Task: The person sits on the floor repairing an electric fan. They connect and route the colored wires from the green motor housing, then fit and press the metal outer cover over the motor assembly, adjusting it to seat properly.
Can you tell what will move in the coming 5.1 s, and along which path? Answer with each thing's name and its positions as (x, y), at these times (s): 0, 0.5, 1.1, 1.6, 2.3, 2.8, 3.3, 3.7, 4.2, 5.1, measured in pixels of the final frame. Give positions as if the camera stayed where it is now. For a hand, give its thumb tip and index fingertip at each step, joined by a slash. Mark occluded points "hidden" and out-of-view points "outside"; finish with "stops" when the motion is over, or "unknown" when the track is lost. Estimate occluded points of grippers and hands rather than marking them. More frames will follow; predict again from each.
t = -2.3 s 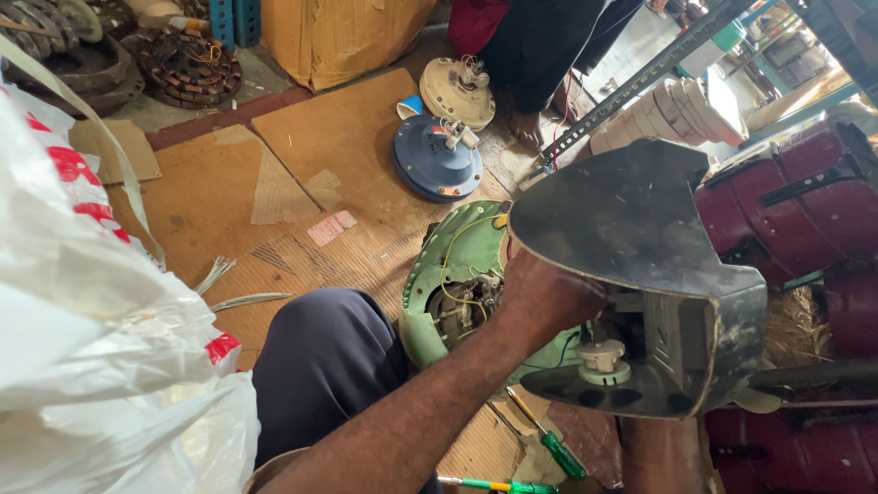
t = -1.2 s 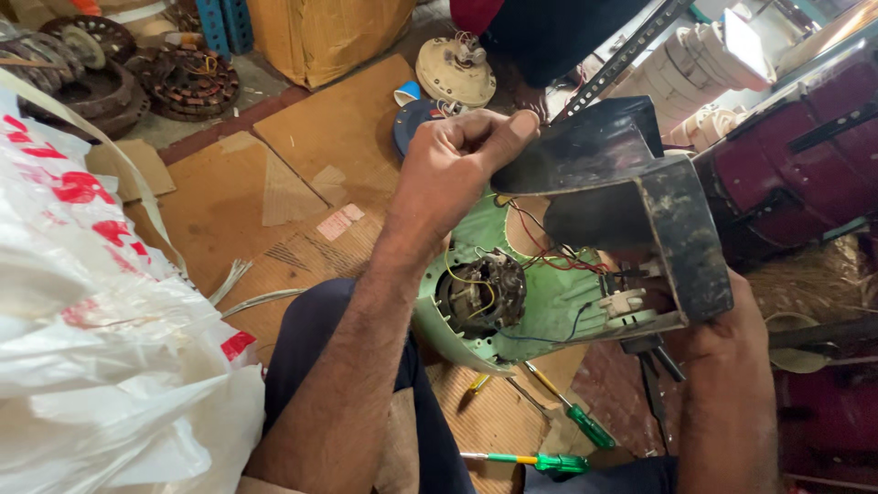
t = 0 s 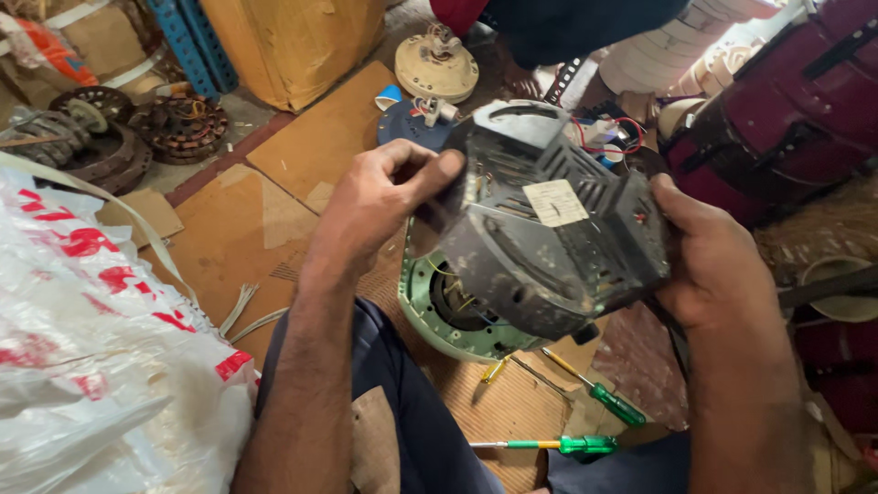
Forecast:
black vented base cover: (551, 220) (539, 232) (546, 228) (559, 243) (585, 218) (629, 190) (691, 226) (589, 233) (594, 243) (580, 220)
left hand: (455, 162)/(445, 175) (446, 160)/(450, 171) (450, 135)/(461, 116) (498, 153)/(482, 117) (501, 139)/(496, 130) (535, 136)/(540, 145) (585, 241)/(540, 217) (445, 288)/(411, 256) (487, 317)/(437, 278) (464, 223)/(452, 226)
right hand: (663, 181)/(633, 186) (666, 201)/(631, 204) (691, 202)/(653, 191) (684, 179)/(643, 169) (772, 223)/(729, 172) (790, 112)/(720, 95) (856, 133)/(746, 110) (783, 125)/(673, 121) (751, 138)/(657, 133) (737, 81)/(631, 112)

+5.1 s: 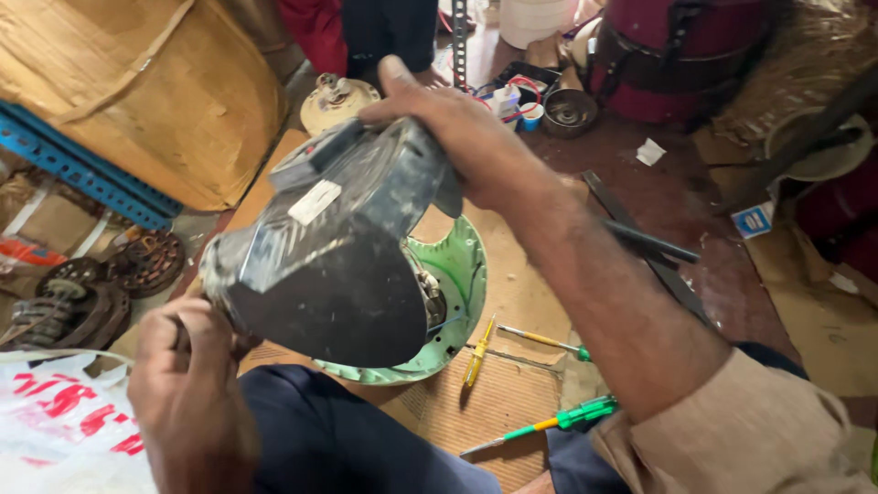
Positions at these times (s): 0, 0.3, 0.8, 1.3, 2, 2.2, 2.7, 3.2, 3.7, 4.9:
black vented base cover: (336, 247) (331, 228) (313, 225) (286, 230) (255, 241) (259, 247) (279, 244) (273, 245) (259, 247) (288, 245)
blue motor wire: (466, 305) (466, 305) (466, 305) (466, 305) (466, 305) (466, 305) (466, 305) (466, 305) (412, 339) (403, 286)
left hand: (199, 306)/(218, 303) (181, 275)/(203, 264) (184, 274)/(203, 262) (151, 275)/(180, 251) (162, 292)/(172, 246) (175, 286)/(191, 245) (182, 284)/(226, 249) (181, 293)/(199, 265) (168, 296)/(194, 269) (213, 294)/(224, 266)
right hand: (392, 71)/(362, 125) (398, 57)/(373, 115) (367, 54)/(355, 109) (331, 60)/(328, 98) (293, 123)/(303, 118) (288, 121)/(316, 146) (346, 104)/(340, 111) (438, 322)/(440, 300) (399, 322)/(402, 311) (376, 241)/(376, 237)

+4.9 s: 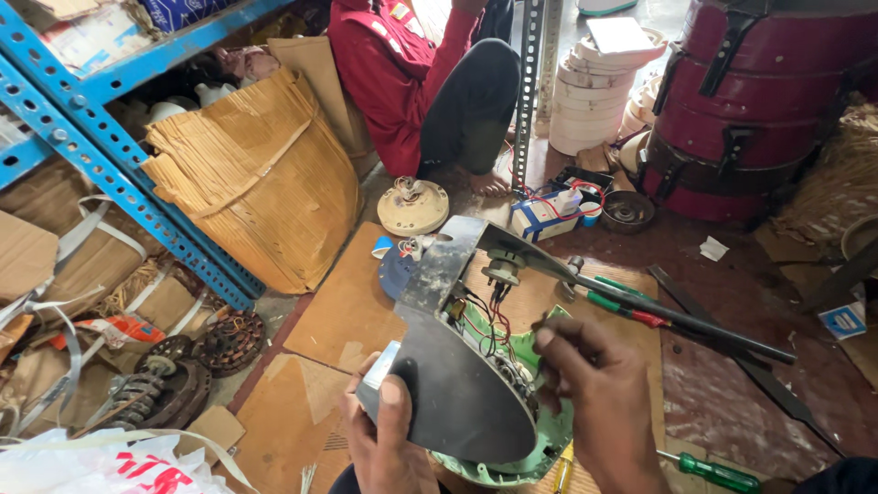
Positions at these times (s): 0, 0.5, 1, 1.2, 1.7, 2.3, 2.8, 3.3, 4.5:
black vented base cover: (446, 340) (447, 343) (436, 345) (427, 343) (428, 340) (423, 339) (422, 342) (414, 338) (357, 343)
blue motor wire: (535, 384) hidden hidden hidden (590, 395) (585, 404) (541, 432) hidden hidden
left hand: (386, 389)/(377, 359) (385, 388)/(373, 360) (377, 392)/(373, 358) (368, 393)/(376, 357) (363, 401)/(381, 360) (355, 402)/(383, 357) (350, 402)/(380, 353) (346, 404)/(363, 353) (445, 397)/(406, 369)
right hand: (541, 341)/(534, 336) (470, 331)/(457, 328) (469, 325)/(454, 330) (487, 368)/(482, 369) (621, 382)/(616, 380) (591, 389)/(581, 376) (548, 374)/(538, 365) (534, 312)/(536, 304) (534, 291)/(527, 284)

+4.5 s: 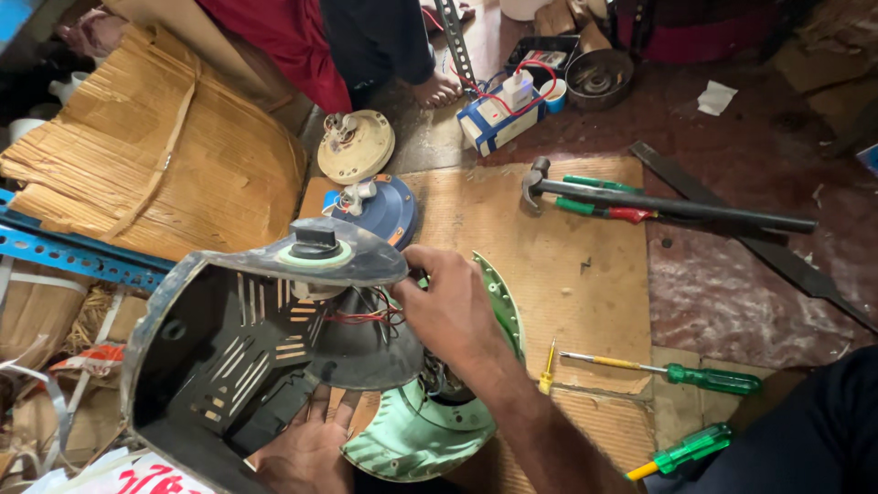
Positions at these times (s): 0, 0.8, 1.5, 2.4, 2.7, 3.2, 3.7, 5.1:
black vented base cover: (261, 357) (286, 379) (243, 442) (230, 440) (244, 425) stops
left hand: (369, 388)/(337, 359) outside/(222, 414) outside/(163, 441) outside/(136, 455) outside/(152, 447) outside/(165, 444) outside/(157, 449) outside/(166, 445)
right hand: (395, 278)/(396, 265) (360, 308)/(363, 299) (380, 298)/(381, 300) (379, 341)/(367, 336) (346, 325)/(356, 311) (346, 314)/(358, 303) (358, 304)/(370, 297) (372, 329)/(385, 322)

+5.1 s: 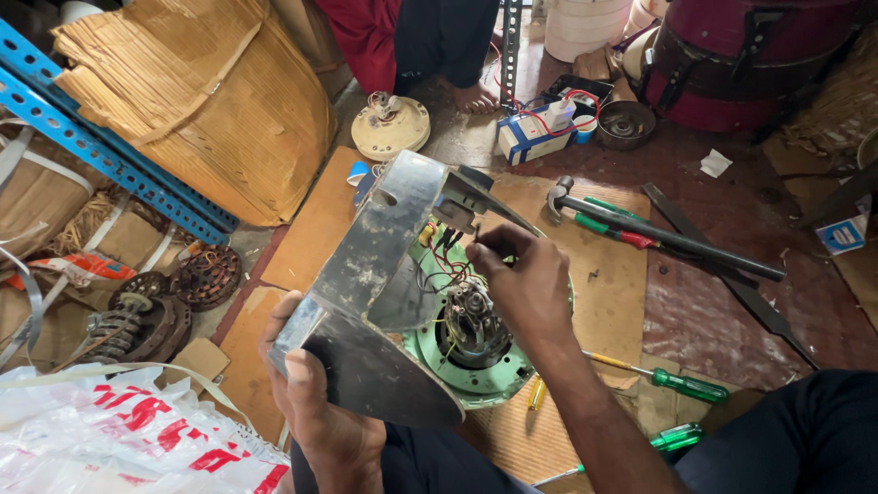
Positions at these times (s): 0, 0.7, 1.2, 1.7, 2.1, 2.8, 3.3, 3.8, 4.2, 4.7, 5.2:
black vented base cover: (381, 295) (377, 293) (375, 298) (369, 295) (363, 293) (361, 294) (363, 293) (361, 293) (361, 290) (365, 291) (368, 292)
blue motor wire: hidden (468, 371) (468, 371) (468, 371) (468, 371) (480, 369) (463, 367) (490, 352) (492, 352) (474, 340) hidden
left hand: (292, 360)/(291, 300) (287, 359)/(285, 304) (287, 365)/(281, 305) (283, 363)/(282, 306) (273, 362)/(280, 305) (273, 363)/(282, 307) (273, 360)/(282, 305) (269, 363)/(278, 307) (269, 361)/(280, 305) (277, 356)/(282, 306) (280, 356)/(283, 309)
right hand: (473, 249)/(479, 248) (483, 292)/(481, 274) (423, 335)/(417, 302) (455, 373)/(407, 340) (535, 315)/(536, 284) (508, 338)/(504, 318) (474, 310)/(470, 301) (543, 306)/(535, 300) (536, 306)/(528, 295) (489, 281)/(484, 268) (425, 306)/(423, 302)

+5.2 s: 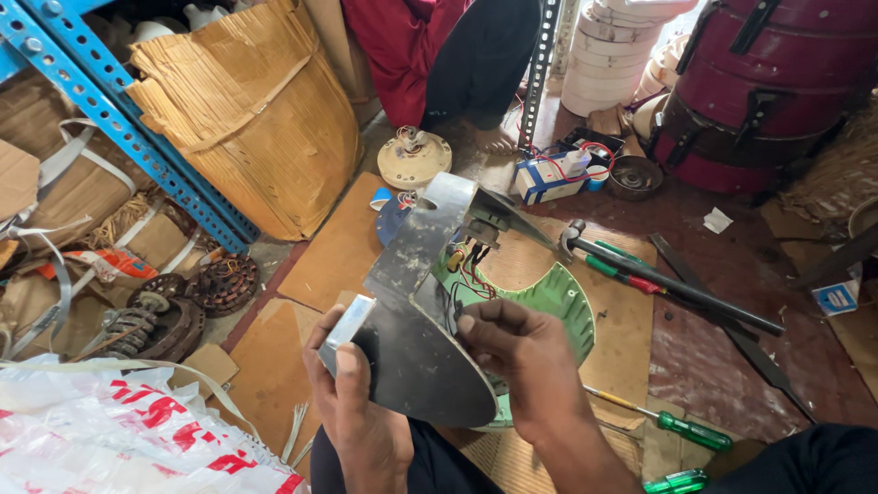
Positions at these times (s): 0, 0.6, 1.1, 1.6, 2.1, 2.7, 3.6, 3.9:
black vented base cover: (418, 305) (419, 309) (414, 317) stops
right hand: (470, 322)/(466, 319) (451, 285)/(447, 287) (450, 279)/(449, 280) (457, 274)/(457, 269) (458, 275)/(459, 269) (458, 277)/(459, 264) (458, 286)/(457, 271) (457, 284)/(460, 271)

